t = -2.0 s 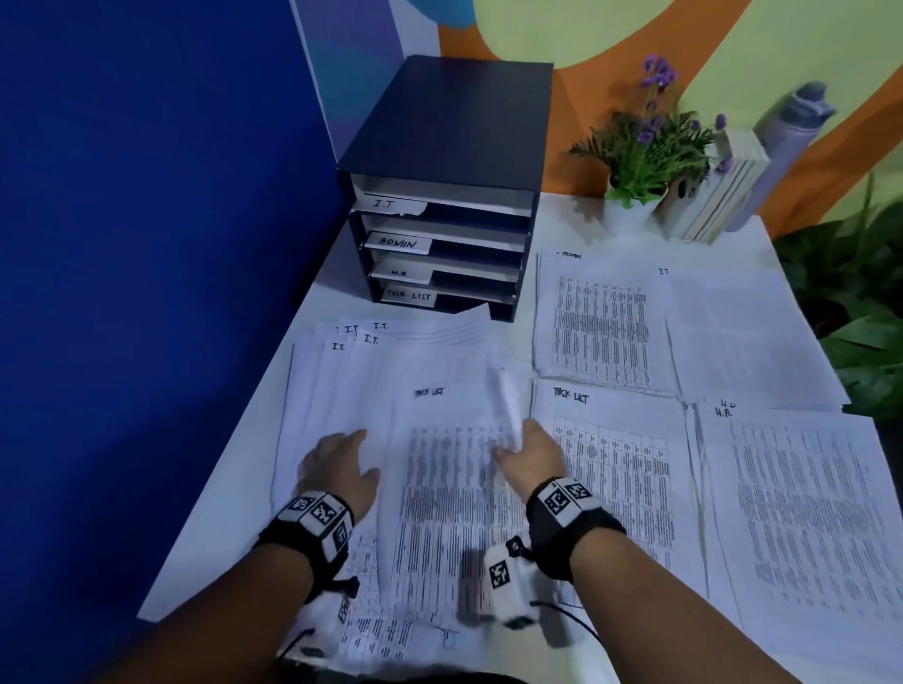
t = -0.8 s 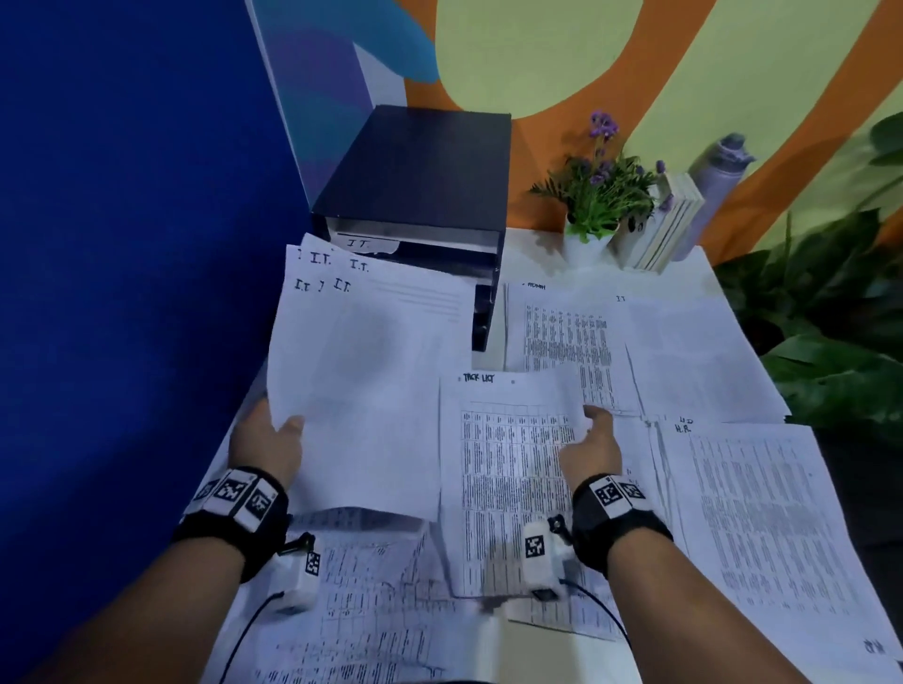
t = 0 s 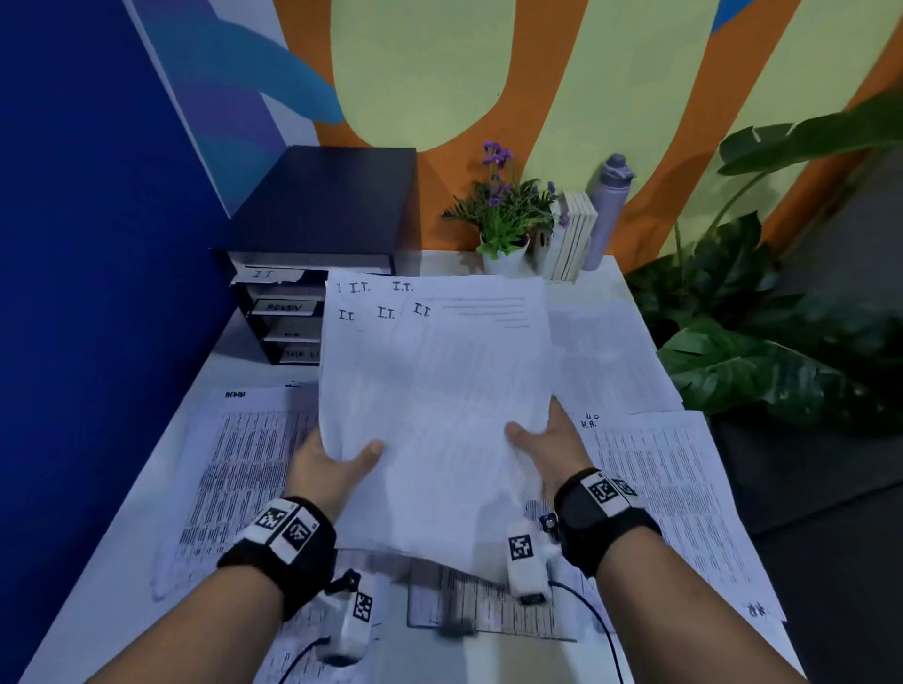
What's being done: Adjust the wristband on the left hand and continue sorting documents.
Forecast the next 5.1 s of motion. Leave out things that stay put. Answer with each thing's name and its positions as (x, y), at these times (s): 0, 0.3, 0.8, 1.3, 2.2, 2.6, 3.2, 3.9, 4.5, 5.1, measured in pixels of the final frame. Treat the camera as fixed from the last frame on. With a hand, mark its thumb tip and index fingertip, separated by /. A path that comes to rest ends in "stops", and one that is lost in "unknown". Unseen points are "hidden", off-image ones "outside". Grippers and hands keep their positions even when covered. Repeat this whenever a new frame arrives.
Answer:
stack of I.T. sheets: (435, 420) (457, 436) (474, 435) (492, 450) (477, 426) (483, 446) (492, 400) (470, 423) (445, 358) (612, 354)
Admin sheet: hidden (401, 291) (412, 292) (401, 334) (332, 429) (332, 429) (332, 429) (332, 429) (332, 429) (374, 439)
left hand: (382, 439)/(359, 429) (383, 457)/(374, 437) (397, 446)/(386, 444) (404, 442)/(397, 435) (410, 419)/(398, 400) (404, 418)/(368, 355) (428, 410)/(398, 360) (414, 418)/(394, 384) (389, 364)/(363, 355) (359, 475)/(306, 459)
right hand: (506, 425)/(519, 399) (537, 419)/(547, 397) (567, 391)/(553, 414) (559, 423)/(554, 416) (555, 411)/(553, 400) (564, 417)/(559, 402) (546, 399)/(560, 379) (543, 435)/(546, 397) (519, 426)/(530, 408) (625, 402)/(625, 412)

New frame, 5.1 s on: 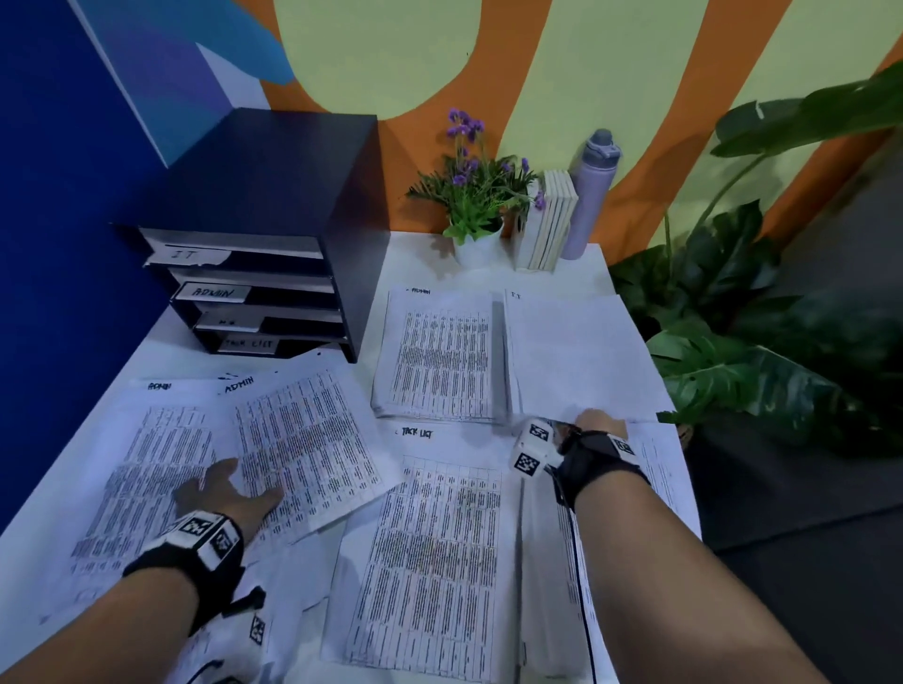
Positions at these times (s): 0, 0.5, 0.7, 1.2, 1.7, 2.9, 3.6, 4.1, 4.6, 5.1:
Admin sheet: (303, 444) (311, 435) (308, 418) (415, 367) (423, 345) (324, 363) stops
stack of Admin sheets: (148, 479) (148, 479) (148, 479) (148, 479) (148, 479) (209, 529) (197, 510) (187, 561) (192, 497) (219, 501)
left hand: (285, 485)/(231, 463) (271, 479)/(262, 447) (245, 465)/(266, 426) (271, 470)/(260, 425) (218, 502)/(176, 461) (143, 550)/(155, 529) (107, 528)/(89, 560) (87, 542)/(87, 508) (93, 521)/(87, 499) (89, 511)/(79, 463)
right hand: (589, 411)/(591, 421) (539, 409)/(575, 389) (426, 424)/(428, 403) (493, 407)/(481, 392) (476, 369)/(483, 343) (300, 469)/(301, 503) (291, 477)/(290, 487) (266, 507)/(268, 488) (265, 480)/(277, 481) (304, 490)/(299, 473)

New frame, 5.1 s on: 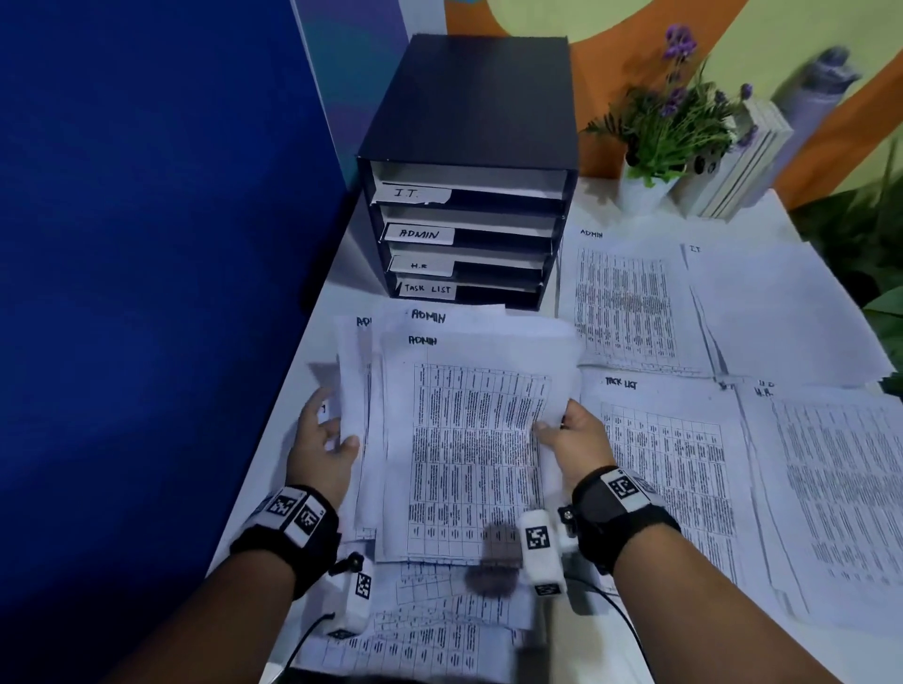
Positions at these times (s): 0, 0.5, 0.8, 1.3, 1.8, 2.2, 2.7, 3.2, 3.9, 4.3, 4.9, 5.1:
stack of Admin sheets: (463, 437) (478, 423) (501, 325) (502, 250) (748, 281) (671, 281) (671, 309) stops
bunch of H.R. sheets: hidden hidden (452, 438) (452, 438) (452, 438) (452, 438) (444, 431) (484, 438) (502, 435) (501, 438) (553, 380) (580, 382)
bunch of Task List sheets: hidden hidden hidden hidden hidden hidden hidden (408, 355) (398, 380) (394, 386) (411, 362) (475, 262)
left hand: (352, 438)/(336, 395) (386, 426)/(400, 384) (401, 372)/(395, 330) (396, 300)/(379, 292) (412, 409)/(379, 371) (411, 449)/(357, 393) (408, 478)/(351, 403) (400, 473)/(390, 450) (410, 472)/(390, 482) (412, 481)/(387, 483) (407, 431)/(427, 387) (461, 380)/(476, 389)
right hand: (533, 432)/(532, 416) (527, 411)/(555, 362) (545, 360)/(589, 308) (564, 374)/(599, 340) (698, 372)/(697, 376) (627, 338)/(627, 356) (512, 411)/(529, 409) (564, 441)/(562, 444) (576, 463)/(563, 458) (561, 443)/(568, 446) (607, 418)/(611, 395) (633, 411)/(628, 392)

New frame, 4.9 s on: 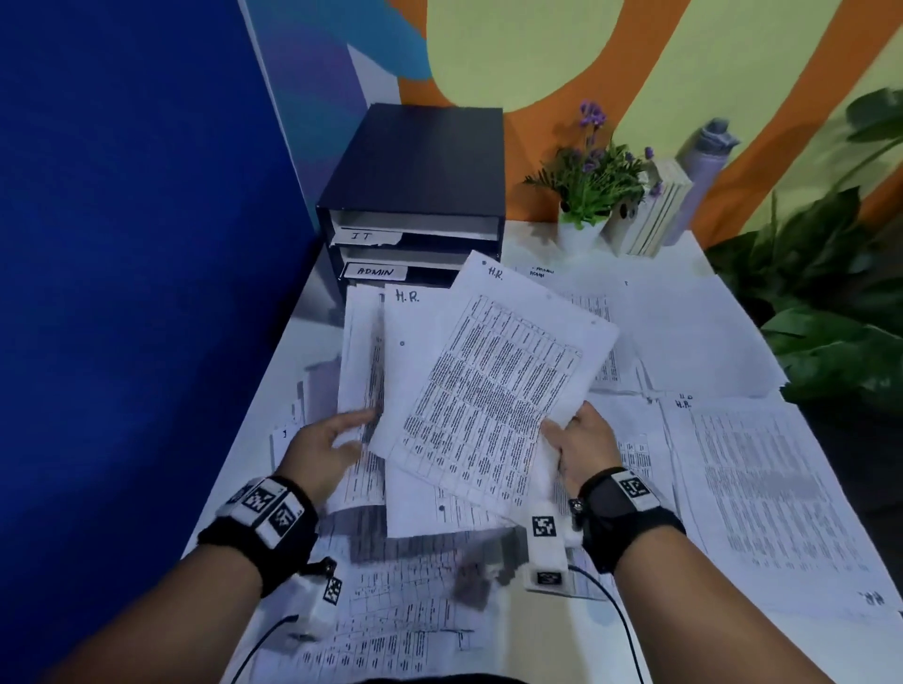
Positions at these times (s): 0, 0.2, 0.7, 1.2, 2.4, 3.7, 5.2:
bunch of H.R. sheets: (487, 392) (499, 391) (573, 423) (681, 437) (767, 493) stops
bunch of Task List sheets: (363, 381) (426, 291) (558, 288) (733, 327) (696, 410) (691, 397) (620, 479)
left hand: (359, 444)/(377, 402) (404, 393)/(417, 401) (520, 371)/(516, 398) (563, 361)/(592, 343) (543, 413)/(537, 355) (558, 400)/(545, 401) (418, 479)/(380, 430)
right hand: (541, 427)/(544, 406) (561, 419)/(556, 402) (652, 403)/(642, 403) (781, 440)/(780, 418) (688, 416)/(684, 400) (668, 433)/(674, 389) (587, 508)/(566, 460)

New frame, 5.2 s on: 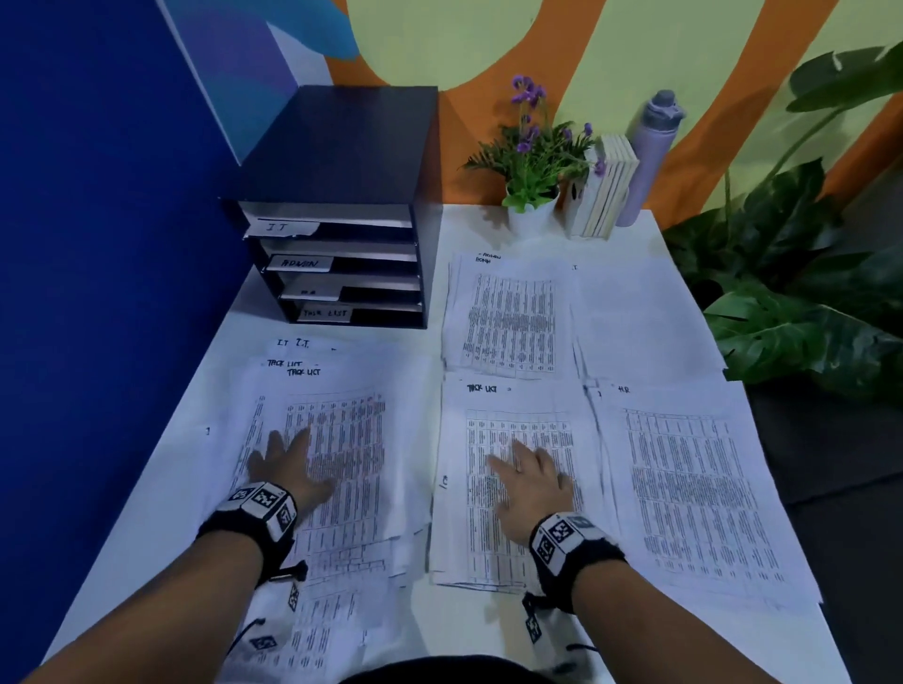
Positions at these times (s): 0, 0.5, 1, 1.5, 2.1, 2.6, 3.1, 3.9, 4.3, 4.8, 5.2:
bunch of Task List sheets: (515, 477) (495, 466) (495, 466) (495, 466) (495, 466) (495, 466) hidden hidden hidden hidden hidden
bunch of Task List sheets: (332, 451) (288, 489) (296, 447) (319, 473) (331, 475) (327, 496) (504, 481) (535, 523) stops
bunch of I.T. sheets: hidden hidden hidden (275, 443) (271, 442) (283, 416) (316, 392) (489, 402) (504, 400) (520, 394) (547, 448)
Admin sheet: hidden hidden hidden hidden hidden hidden hidden hidden (389, 334) (393, 352) (447, 378)
left hand: (337, 476)/(303, 427) (279, 488)/(258, 447) (246, 469)/(242, 463) (279, 491)/(246, 446) (247, 468)/(239, 444) (241, 466)/(240, 434) (237, 407)/(229, 388) (364, 370)/(375, 369) (393, 395)/(391, 396) (395, 378)/(398, 398) (398, 357)/(401, 357)
right hand: (506, 502)/(489, 453) (383, 456)/(416, 439) (424, 425)/(444, 425) (442, 450)/(429, 449) (434, 445)/(434, 432) (433, 435)/(425, 425) (586, 450)/(600, 423) (552, 401)/(558, 380) (594, 392)/(585, 387) (590, 382)/(586, 362) (601, 421)/(599, 410)

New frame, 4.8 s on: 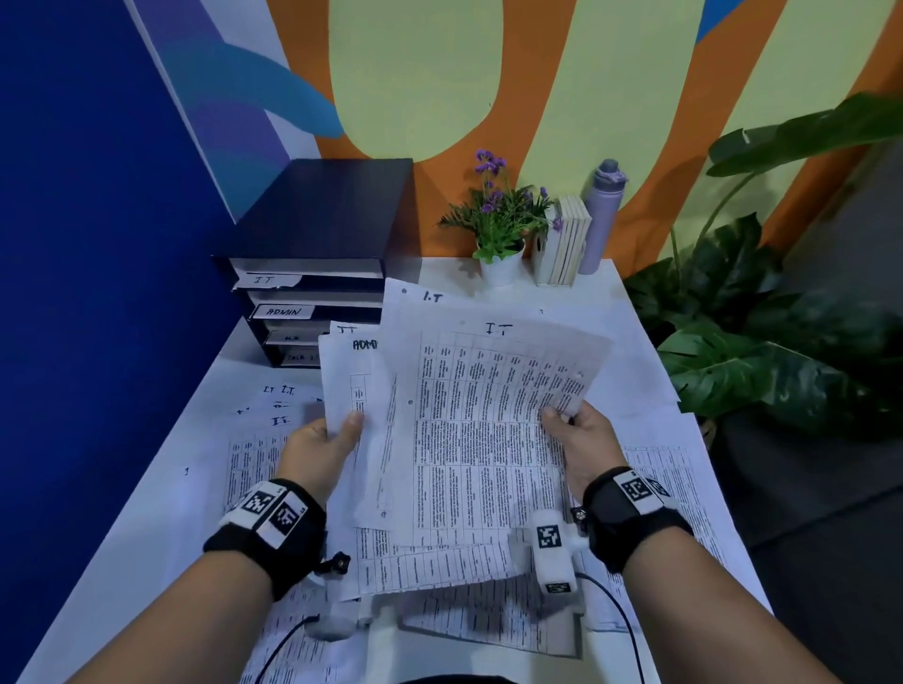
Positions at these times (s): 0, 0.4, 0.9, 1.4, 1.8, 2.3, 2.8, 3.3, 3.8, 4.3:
bunch of I.T. sheets: (480, 426) (507, 477) (636, 476) (495, 293) (491, 271) (495, 276) (558, 339) (600, 355) stops
Admin sheet: (360, 388) (408, 410) (446, 425) (485, 404) (473, 395) (470, 400) (464, 399) (438, 445) (465, 372) (476, 344)
left hand: (360, 411)/(363, 430) (363, 392)/(367, 392) (386, 392)/(398, 387) (427, 387)/(437, 377) (421, 385)/(426, 376) (407, 392)/(416, 378) (410, 391)/(415, 383) (384, 417)/(359, 410) (390, 401)/(378, 387) (342, 492)/(310, 453)
right hand: (542, 413)/(537, 394) (558, 451)/(556, 441) (696, 479)/(687, 462) (548, 396)/(550, 381) (544, 415)/(542, 401) (555, 375)/(539, 376) (603, 398)/(599, 388) (660, 382)/(671, 362) (523, 392)/(528, 353) (481, 390)/(479, 358)

